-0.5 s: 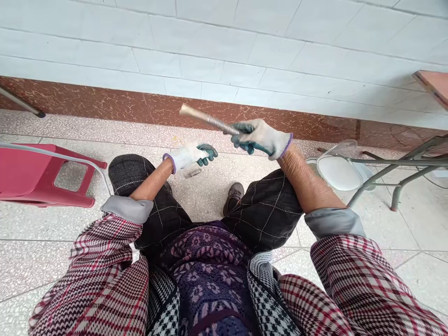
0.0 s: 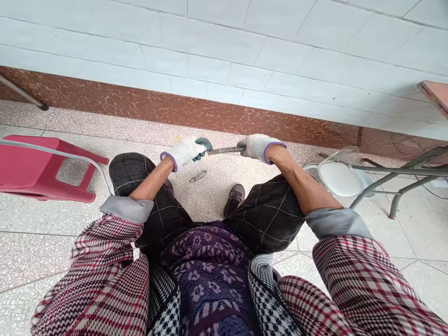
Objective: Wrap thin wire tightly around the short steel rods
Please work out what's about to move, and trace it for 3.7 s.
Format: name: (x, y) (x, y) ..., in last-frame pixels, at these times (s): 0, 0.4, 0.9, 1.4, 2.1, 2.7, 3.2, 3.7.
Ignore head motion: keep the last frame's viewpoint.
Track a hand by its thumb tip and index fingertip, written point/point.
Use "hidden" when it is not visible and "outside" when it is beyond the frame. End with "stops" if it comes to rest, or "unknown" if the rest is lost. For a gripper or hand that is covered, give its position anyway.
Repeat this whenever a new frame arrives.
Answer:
long wire-wrapped steel rod: (225, 150) (217, 139) (221, 156) (217, 148) (232, 89) (232, 55) (215, 86) (213, 97)
short thin rod with wire: (198, 176) (200, 177) (202, 177) (197, 174) (187, 169) (189, 168) (211, 157) (210, 162)
right hand: (240, 153)/(238, 152) (235, 142)/(236, 144) (232, 158)/(232, 157) (234, 155)/(228, 152) (222, 120)/(220, 111) (205, 111)/(205, 106) (229, 112)/(228, 117) (233, 115)/(232, 110)

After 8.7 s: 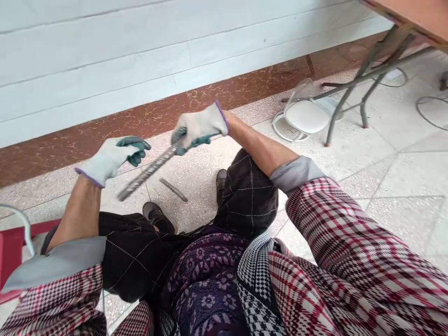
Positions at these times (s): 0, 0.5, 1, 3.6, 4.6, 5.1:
long wire-wrapped steel rod: hidden (146, 106) (174, 147) (168, 120) (160, 117) (154, 114)
short thin rod with wire: hidden (168, 188) (167, 193) (171, 156) (172, 165) (172, 170)

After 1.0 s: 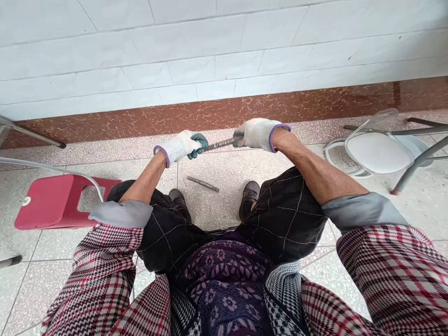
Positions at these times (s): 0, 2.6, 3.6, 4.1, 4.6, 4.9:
long wire-wrapped steel rod: (220, 144) (224, 118) (220, 113) (217, 110) (219, 143) (216, 85)
short thin rod with wire: (203, 184) (217, 152) (216, 160) (215, 164) (214, 167) (215, 163)
left hand: (202, 146)/(204, 144) (201, 135)/(205, 134) unknown
right hand: (236, 149)/(237, 146) (239, 124)/(241, 125) unknown

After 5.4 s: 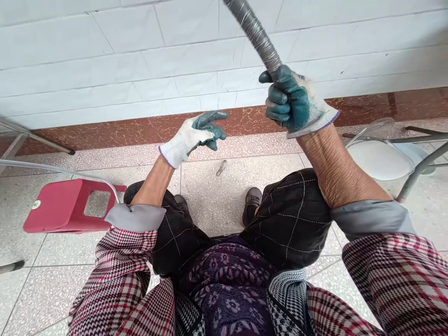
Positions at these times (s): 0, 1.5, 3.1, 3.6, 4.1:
long wire-wrapped steel rod: (260, 42) (258, 46) (219, 105) (235, 121) (223, 172)
left hand: (217, 138)/(226, 120) (212, 137)/(215, 136) (211, 134)/(217, 133) (218, 149)/(223, 149) (215, 146)/(219, 145)
right hand: (274, 70)/(265, 79) (280, 75)/(266, 87) (245, 120)/(242, 122) (249, 129)/(252, 130) (241, 162)/(242, 158)

